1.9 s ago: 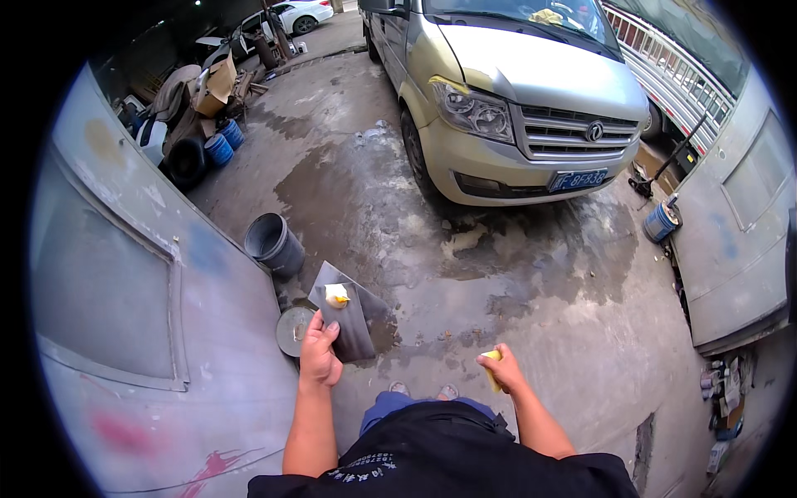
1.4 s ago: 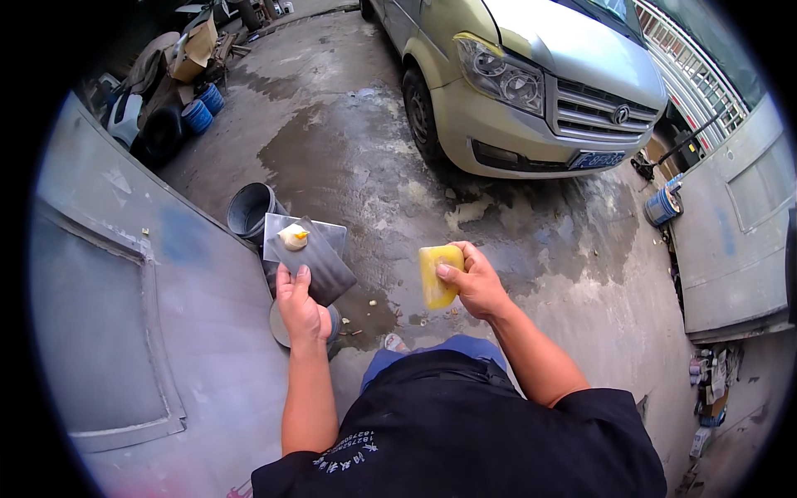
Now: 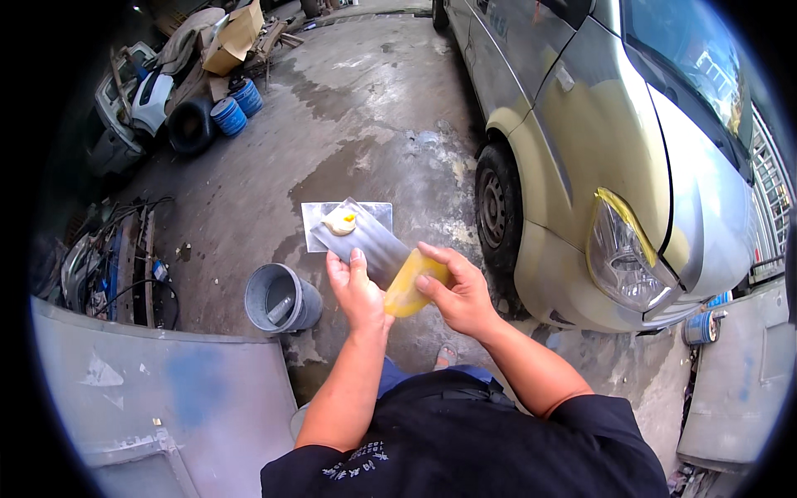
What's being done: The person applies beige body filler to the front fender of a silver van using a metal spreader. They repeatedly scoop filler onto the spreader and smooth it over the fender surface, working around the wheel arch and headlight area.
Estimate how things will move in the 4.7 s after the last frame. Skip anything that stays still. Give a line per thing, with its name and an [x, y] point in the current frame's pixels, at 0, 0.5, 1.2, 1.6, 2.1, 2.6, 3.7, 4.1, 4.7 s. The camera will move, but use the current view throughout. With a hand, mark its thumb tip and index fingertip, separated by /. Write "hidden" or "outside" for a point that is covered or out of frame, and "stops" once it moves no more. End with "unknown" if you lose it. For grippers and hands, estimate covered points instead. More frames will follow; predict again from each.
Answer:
yellow plastic spreader: [415, 283] [357, 222] [368, 212] [426, 201] [574, 221] [682, 155] [688, 143] stops
dark metal mixing plate with filler: [364, 244] [335, 183] [373, 150] [418, 146] [432, 121] [419, 144] [466, 176] [432, 121] [441, 163]
grey metal spreader: [345, 224] [323, 164] [363, 126] [415, 125] [441, 100] [424, 121] [497, 169] [429, 184] [473, 163]
left hand: [356, 250]/[346, 233] [324, 188]/[323, 175] [363, 154]/[363, 140] [409, 150]/[412, 135] [423, 119]/[423, 102] [410, 145]/[413, 125] [455, 169]/[476, 163] [419, 121]/[443, 111] [438, 145]/[459, 176]
right hand: [419, 282]/[420, 249] [372, 189]/[368, 205] [363, 213]/[369, 202] [434, 176]/[454, 168] [595, 208]/[598, 199] [693, 152]/[707, 160] [498, 185]/[502, 178] [431, 185]/[456, 182] [476, 168]/[506, 158]

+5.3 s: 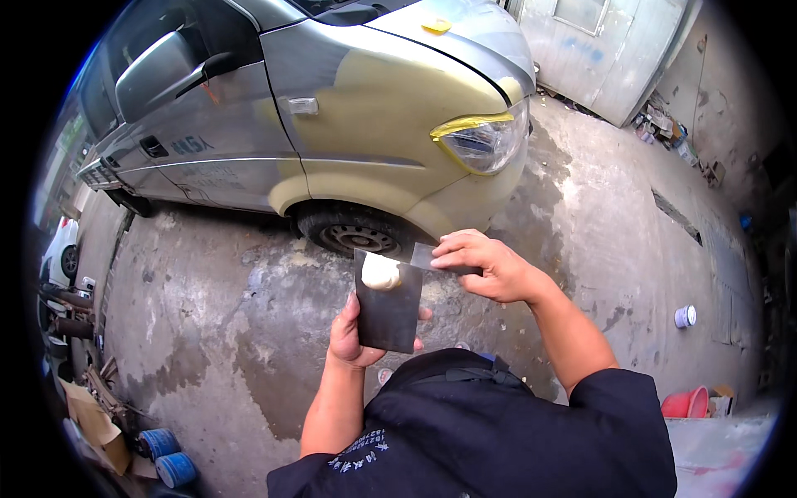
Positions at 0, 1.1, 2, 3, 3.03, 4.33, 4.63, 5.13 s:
dark metal mixing plate with filler: [387, 303] [391, 294] [368, 258] [391, 265] [391, 264] [381, 311] [378, 307] [388, 287]
grey metal spreader: [436, 260] [436, 258] [390, 251] [431, 286] [433, 284] [399, 271] [422, 245] [425, 280]
left hand: [342, 296]/[396, 272] [380, 282]/[402, 266] [352, 269]/[367, 238] [378, 287]/[391, 250] [382, 289]/[394, 253] [341, 293]/[390, 273] [330, 298]/[382, 272] [379, 297]/[390, 264]
right hand: [467, 274]/[437, 264] [453, 254]/[440, 220] [418, 282]/[388, 262] [437, 277]/[421, 249] [439, 273]/[424, 245] [445, 290]/[408, 282] [463, 267]/[440, 251] [436, 271]/[422, 239]

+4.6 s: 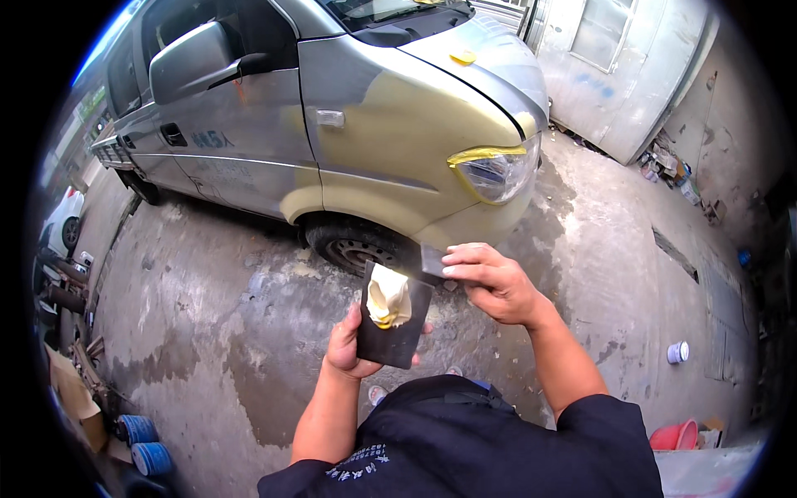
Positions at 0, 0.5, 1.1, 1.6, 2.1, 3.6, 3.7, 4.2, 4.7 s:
dark metal mixing plate with filler: [392, 316] [403, 299] [392, 293] [383, 295] [392, 312] [371, 279] [381, 296] [379, 289] [391, 325]
grey metal spreader: [440, 263] [439, 295] [433, 241] [417, 276] [450, 257] [404, 279] [417, 269] [447, 303] [423, 300]
left hand: [348, 302]/[399, 285] [395, 307]/[405, 278] [363, 291]/[391, 269] [352, 286]/[384, 266] [350, 302]/[399, 282] [349, 280]/[371, 257] [347, 286]/[384, 269] [343, 290]/[382, 262] [360, 305]/[404, 295]
right hand: [475, 287]/[456, 269] [450, 287]/[439, 258] [448, 274]/[426, 253] [445, 303]/[417, 287] [482, 284]/[462, 267] [430, 304]/[406, 286] [448, 300]/[421, 283] [463, 297]/[454, 266] [457, 311]/[435, 296]

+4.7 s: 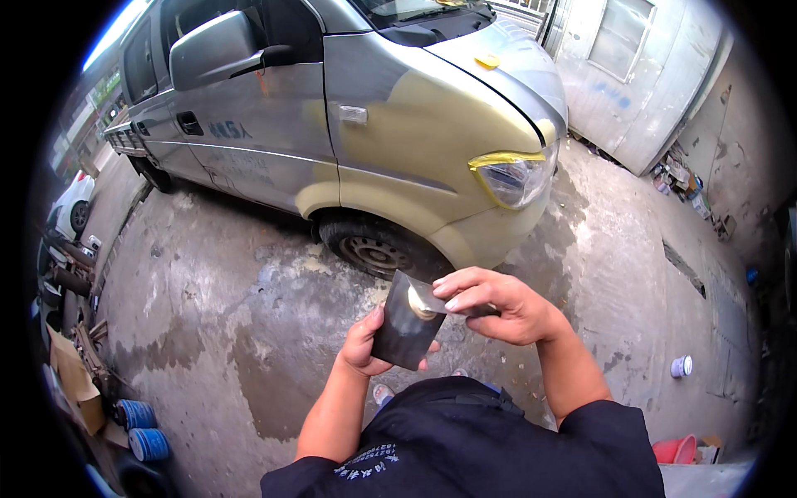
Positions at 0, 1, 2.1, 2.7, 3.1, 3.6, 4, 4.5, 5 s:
dark metal mixing plate with filler: [407, 324] [403, 323] [409, 313] [384, 290] [402, 319] [414, 302] [409, 318] [384, 281] [402, 322]
grey metal spreader: [443, 300] [427, 283] [425, 266] [422, 284] [440, 267] [458, 296] [442, 270] [400, 275] [436, 270]
left hand: [378, 303]/[421, 295] [364, 306]/[415, 292] [368, 304]/[413, 290] [358, 286]/[385, 266] [358, 303]/[409, 285] [399, 307]/[411, 281] [371, 301]/[415, 289] [370, 291]/[383, 263] [361, 301]/[409, 287]
right hand: [476, 312]/[456, 297] [464, 310]/[435, 300] [455, 293]/[429, 273] [450, 311]/[422, 291] [471, 292]/[453, 275] [470, 294]/[459, 262] [469, 292]/[446, 269] [434, 303]/[409, 282] [470, 291]/[448, 277]

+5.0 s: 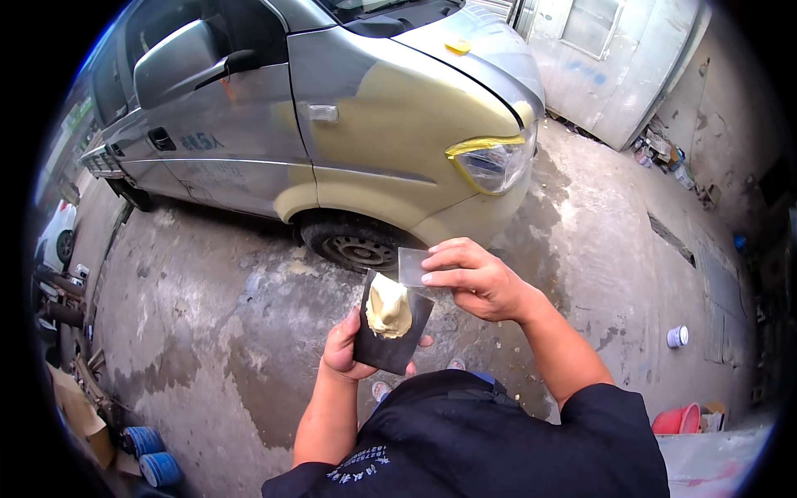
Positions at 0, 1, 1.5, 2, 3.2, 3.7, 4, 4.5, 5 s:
dark metal mixing plate with filler: [392, 324] [392, 330] [391, 305] [394, 320] [362, 295] [372, 313] [365, 299] [338, 341] [297, 302]
grey metal spreader: [422, 268] [425, 282] [446, 313] [429, 312] [394, 287] [441, 268] [403, 312] [348, 299] [305, 274]
left hand: [348, 307]/[396, 287] [349, 317]/[395, 296] [363, 305]/[378, 273] [377, 322]/[398, 290] [340, 301]/[364, 271] [328, 311]/[375, 282] [348, 320]/[366, 274] [294, 328]/[344, 306] [277, 314]/[294, 282]
right hand: [459, 286]/[435, 275] [465, 296]/[431, 289] [452, 308]/[438, 282] [437, 303]/[425, 277] [424, 315]/[396, 297] [464, 293]/[448, 270] [409, 311]/[399, 283] [387, 314]/[351, 303] [340, 309]/[312, 286]

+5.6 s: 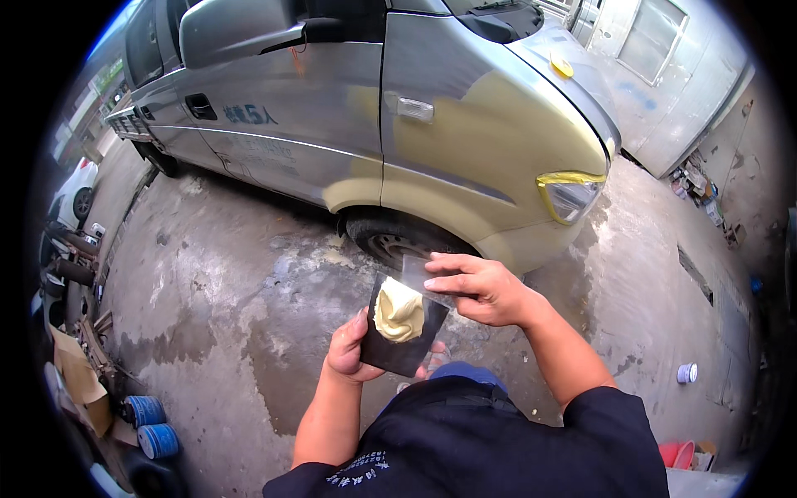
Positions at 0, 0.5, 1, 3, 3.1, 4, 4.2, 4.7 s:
dark metal mixing plate with filler: [403, 326] [381, 251] [303, 255] [318, 196] [318, 198] [349, 265] [339, 275] [331, 282]
grey metal spreader: [430, 278] [417, 261] [319, 221] [397, 259] [402, 259] [479, 210] [477, 207] [476, 200]
left hand: [351, 313]/[409, 294] [371, 268]/[382, 239] [274, 237]/[322, 235] [307, 220]/[316, 191] [306, 217]/[316, 189] [337, 270]/[350, 257] [328, 280]/[341, 268] [319, 284]/[332, 274]
right hand: [467, 296]/[439, 281] [422, 251]/[409, 230] [349, 249]/[309, 230] [381, 266]/[388, 242] [389, 265]/[397, 242] [464, 225]/[473, 205] [462, 221]/[471, 202] [460, 216]/[467, 195]

